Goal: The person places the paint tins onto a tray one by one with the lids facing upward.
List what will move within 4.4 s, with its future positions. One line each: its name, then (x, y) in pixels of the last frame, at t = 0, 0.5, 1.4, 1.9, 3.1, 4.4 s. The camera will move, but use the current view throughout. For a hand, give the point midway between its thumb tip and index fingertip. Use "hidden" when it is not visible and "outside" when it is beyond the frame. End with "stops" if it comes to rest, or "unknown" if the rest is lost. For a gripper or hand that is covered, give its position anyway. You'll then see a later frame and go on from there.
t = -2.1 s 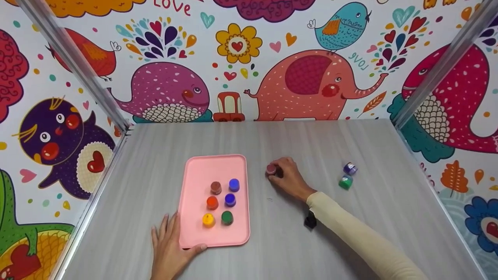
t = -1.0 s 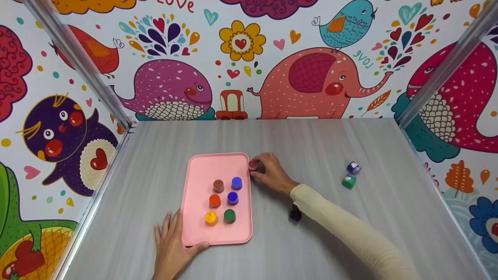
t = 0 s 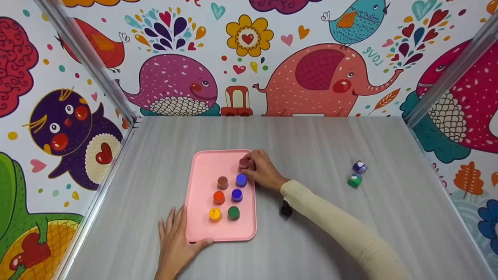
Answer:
maroon paint tin: (244, 163) (237, 163) (233, 166) stops
right hand: (241, 170) (234, 170) (237, 169) (254, 169) (313, 166) (357, 166)

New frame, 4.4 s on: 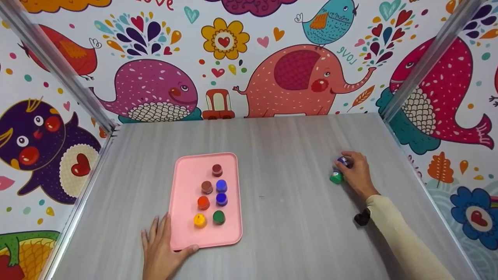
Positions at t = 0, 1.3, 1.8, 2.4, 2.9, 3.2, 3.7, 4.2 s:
purple paint tin: (342, 163) (342, 163) (342, 163) (339, 162) (334, 163) (332, 162) (321, 165) (310, 167)
right hand: (338, 162) (341, 168) (343, 167) (339, 165) (334, 166) (330, 166) (320, 169) (309, 172)

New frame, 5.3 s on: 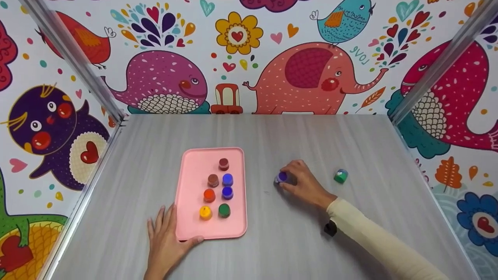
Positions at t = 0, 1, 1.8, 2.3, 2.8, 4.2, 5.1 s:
purple paint tin: (281, 178) (252, 200) (241, 212) (239, 215) stops
right hand: (279, 183) (251, 205) (237, 219) (235, 221) (241, 216) (284, 196) (303, 190)

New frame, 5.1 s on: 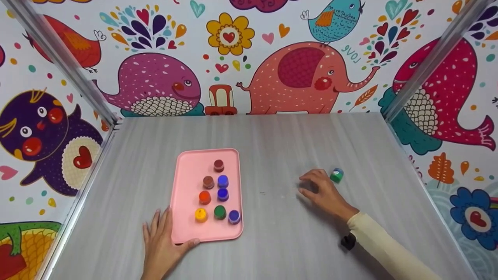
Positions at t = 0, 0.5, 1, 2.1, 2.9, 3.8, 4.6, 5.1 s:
light green paint tin: (336, 175) (336, 175) (336, 175) (337, 175) (335, 176) (334, 178) (331, 176) (321, 172)
right hand: (299, 189) (309, 184) (321, 178) (336, 175) (334, 179) (331, 182) (329, 181) (319, 177)

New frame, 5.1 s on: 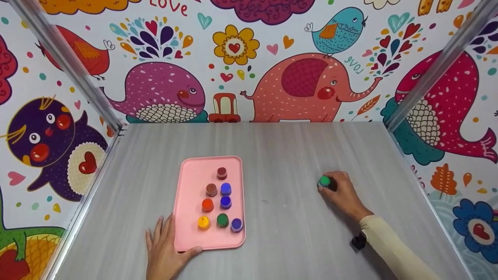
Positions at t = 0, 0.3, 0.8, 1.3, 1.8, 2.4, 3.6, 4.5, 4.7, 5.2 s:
light green paint tin: (324, 182) (316, 179) (303, 177) (295, 174) (283, 173) (269, 173) (240, 172) (222, 173) (218, 174) (211, 175)
right hand: (321, 186) (313, 183) (300, 181) (291, 179) (279, 178) (266, 179) (237, 177) (219, 179) (214, 179) (208, 180)

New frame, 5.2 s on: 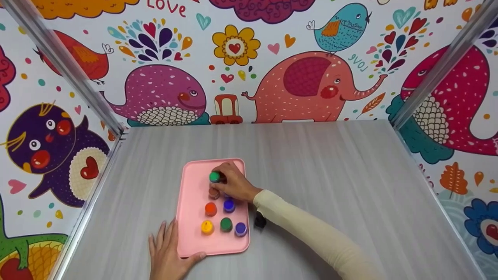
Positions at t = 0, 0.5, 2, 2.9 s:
light green paint tin: (214, 178) (206, 180) (203, 190) (203, 190)
right hand: (210, 183) (203, 185) (226, 180) (275, 175)

